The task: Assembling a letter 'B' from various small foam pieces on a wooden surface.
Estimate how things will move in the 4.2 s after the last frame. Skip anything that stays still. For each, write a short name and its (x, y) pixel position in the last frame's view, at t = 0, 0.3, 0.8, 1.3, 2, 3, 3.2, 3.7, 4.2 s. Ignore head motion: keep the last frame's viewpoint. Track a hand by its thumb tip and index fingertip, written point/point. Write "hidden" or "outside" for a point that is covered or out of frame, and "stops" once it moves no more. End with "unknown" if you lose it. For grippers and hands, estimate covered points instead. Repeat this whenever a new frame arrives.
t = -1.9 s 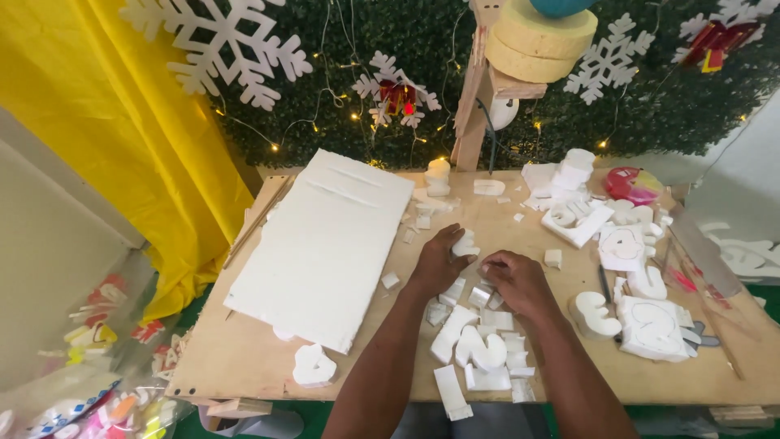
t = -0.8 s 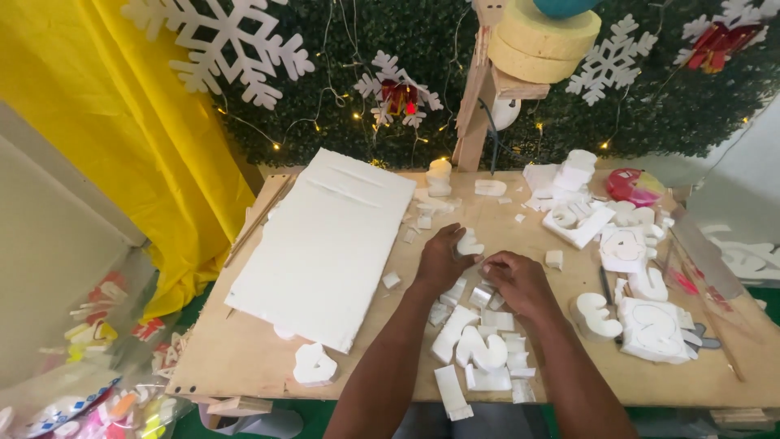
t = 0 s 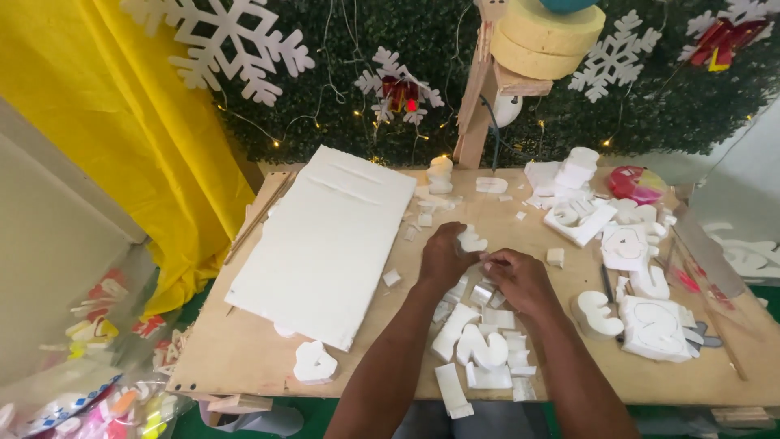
small curvy white foam letter: (472, 240) (472, 238) (472, 239) (470, 238) (476, 235) (490, 245) (491, 245) (479, 238) (469, 242)
left hand: (480, 255)/(463, 228) (481, 253)/(462, 227) (482, 255)/(463, 228) (481, 254)/(462, 228) (485, 254)/(470, 209) (464, 241)/(476, 227) (467, 240)/(477, 226) (462, 236)/(468, 226) (468, 241)/(464, 223)
right hand: (486, 267)/(482, 262) (486, 267)/(483, 263) (485, 268)/(484, 262) (487, 268)/(484, 263) (494, 247)/(486, 246) (513, 242)/(512, 230) (513, 242)/(512, 231) (495, 255)/(499, 235) (485, 258)/(483, 248)

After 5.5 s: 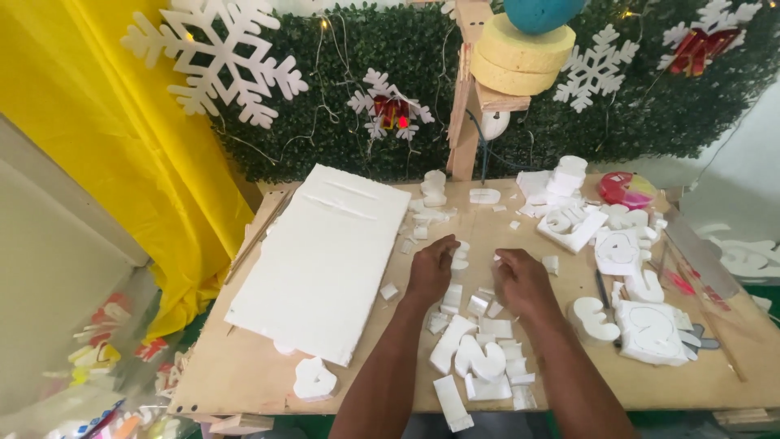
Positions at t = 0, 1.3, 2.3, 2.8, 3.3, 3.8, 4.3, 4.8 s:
small curvy white foam letter: (459, 255) (461, 252) (460, 249) (450, 246) (456, 257) (475, 246) (480, 247) (485, 246)
left hand: (446, 253)/(458, 244) (446, 247)/(457, 241) (450, 244)/(455, 239) (443, 242)/(437, 226) (453, 255)/(455, 242) (465, 254)/(459, 235) (468, 257)/(462, 232) (476, 261)/(467, 236)
right hand: (501, 264)/(497, 253) (498, 275)/(499, 263) (496, 273)/(499, 262) (495, 274)/(497, 262) (474, 278)/(476, 266) (481, 266)/(492, 248) (493, 258)/(499, 245) (500, 257)/(502, 242)

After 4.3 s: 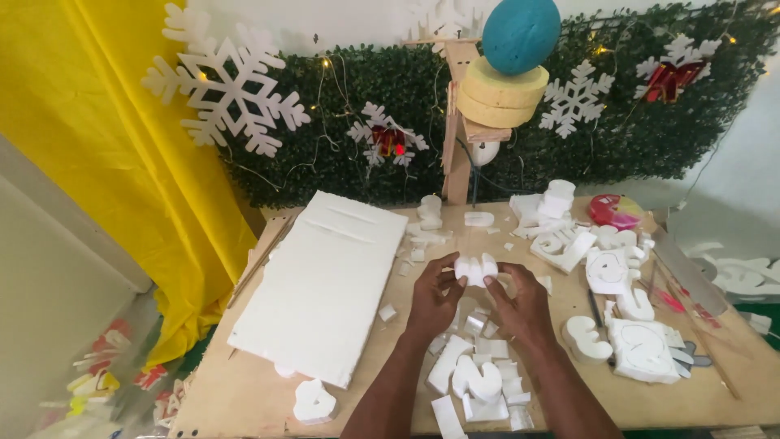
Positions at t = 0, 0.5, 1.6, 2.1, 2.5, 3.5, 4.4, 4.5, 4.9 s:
small curvy white foam letter: (475, 270) (480, 269) (485, 274) (469, 274) (463, 276) stops
left hand: (463, 279)/(457, 254) (471, 283)/(462, 258) (473, 284)/(470, 268) (458, 274)/(458, 260) (451, 276)/(452, 259) (462, 287)/(443, 261) stops
right hand: (488, 280)/(494, 267) (494, 279)/(496, 264) (498, 275)/(499, 262) (477, 293)/(485, 276) (477, 295)/(482, 278) (469, 307)/(468, 274) (484, 304)/(478, 288) stops

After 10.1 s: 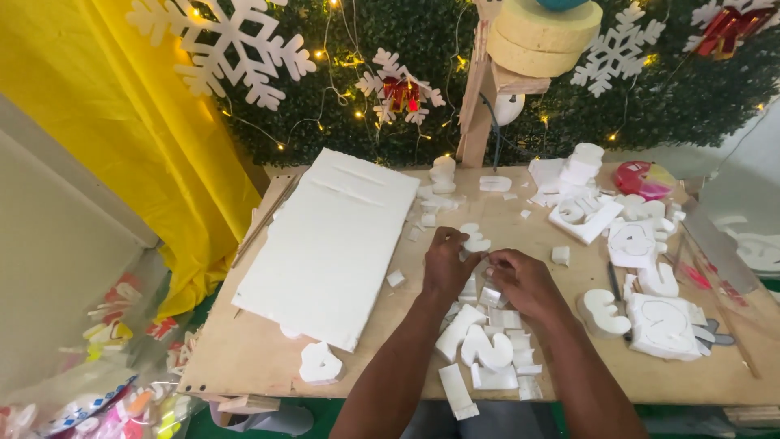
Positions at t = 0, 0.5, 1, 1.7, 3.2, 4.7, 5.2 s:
small curvy white foam letter: (474, 239) (474, 239) (474, 240) (473, 241) (492, 239) (513, 236) (493, 241)
left hand: (482, 254)/(466, 239) (481, 256)/(466, 240) (480, 257)/(465, 241) (477, 259)/(465, 242) (476, 249)/(472, 233) (445, 238)/(436, 220) (484, 251)/(481, 228)
right hand: (495, 274)/(489, 260) (495, 274)/(488, 260) (493, 275)/(488, 262) (494, 268)/(490, 254) (504, 255)/(511, 227) (531, 239)/(536, 220) (518, 246)/(519, 243)

